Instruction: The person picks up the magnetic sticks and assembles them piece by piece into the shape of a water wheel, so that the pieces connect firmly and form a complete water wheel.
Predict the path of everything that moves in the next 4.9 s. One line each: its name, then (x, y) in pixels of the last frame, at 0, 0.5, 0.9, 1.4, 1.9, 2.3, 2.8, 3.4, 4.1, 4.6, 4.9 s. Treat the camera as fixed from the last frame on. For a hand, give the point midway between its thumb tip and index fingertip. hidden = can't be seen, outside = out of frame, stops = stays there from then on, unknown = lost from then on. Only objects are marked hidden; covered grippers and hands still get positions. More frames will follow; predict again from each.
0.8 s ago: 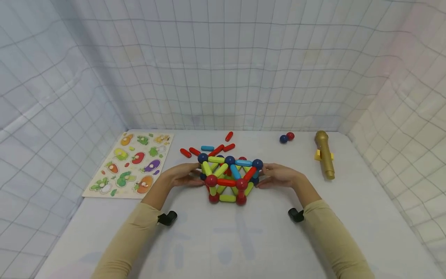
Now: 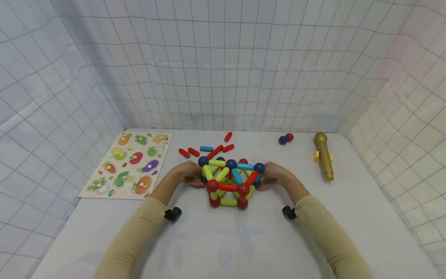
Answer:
magnetic stick-and-ball wheel structure: (230, 181) (234, 172) (236, 172) (236, 177) stops
red magnetic stick: (184, 153) (184, 153) (184, 153) (184, 153) (184, 153) (184, 153) (184, 153) (184, 153) (187, 155) (187, 152) (213, 160)
left hand: (198, 174) (202, 161) (205, 156) (204, 161) (205, 160) (201, 162) (200, 176) (201, 177) (180, 152) (182, 153) (206, 164)
right hand: (248, 176) (249, 163) (253, 158) (254, 163) stops

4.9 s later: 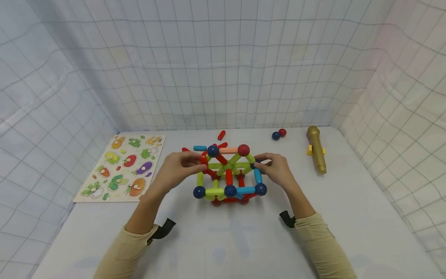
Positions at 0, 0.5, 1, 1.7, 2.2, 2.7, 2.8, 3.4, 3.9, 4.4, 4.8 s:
red magnetic stick: (204, 159) (241, 180) (240, 185) stops
red magnetic stick: (185, 150) (185, 150) (185, 150) (189, 153) (188, 158) (211, 174) (218, 177) (230, 181) (226, 184) stops
left hand: (198, 163) (234, 181) (224, 178) (182, 153) (183, 160) (206, 175) (212, 178) (225, 182) (220, 184) (193, 157) (194, 164)

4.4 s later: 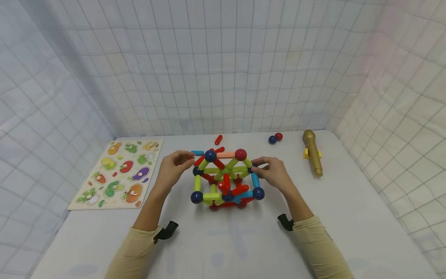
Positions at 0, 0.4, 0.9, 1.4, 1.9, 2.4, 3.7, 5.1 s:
dark blue magnetic ball: (272, 139) (272, 139) (271, 141) (269, 145) (250, 186) (247, 182) (251, 182) (251, 182)
red magnetic ball: (279, 136) (279, 136) (279, 136) (279, 136) (279, 136) (279, 136) (284, 156) (208, 183)
right hand: (244, 166) (246, 164) (265, 139) (260, 145) (242, 186) (238, 181) (277, 156) (204, 186)

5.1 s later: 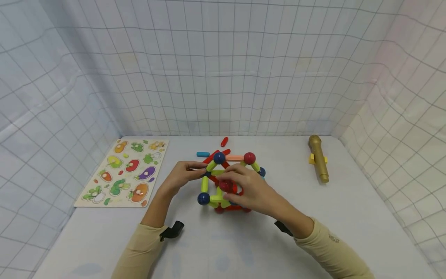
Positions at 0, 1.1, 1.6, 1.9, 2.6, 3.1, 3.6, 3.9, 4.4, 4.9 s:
blue magnetic stick: (203, 154) (204, 155) (196, 160) (195, 171) (214, 189) (210, 192) stops
red magnetic stick: (207, 160) (207, 160) (207, 160) (207, 160) (207, 160) (207, 160) (207, 160) (210, 159) (221, 161) (238, 164)
left hand: (200, 168) (195, 153) (189, 161) (190, 172) (211, 189) (201, 184) (200, 157) (202, 161) (188, 157) (232, 170)
right hand: (215, 188) (251, 170) stops

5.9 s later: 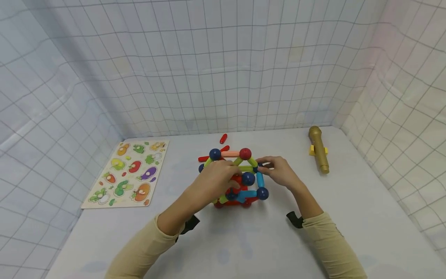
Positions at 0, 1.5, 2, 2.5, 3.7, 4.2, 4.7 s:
red magnetic stick: (203, 159) (193, 155) hidden hidden hidden hidden (253, 188)
left hand: (234, 183) (188, 158) (259, 181) (257, 186) (248, 185) (247, 183) unknown

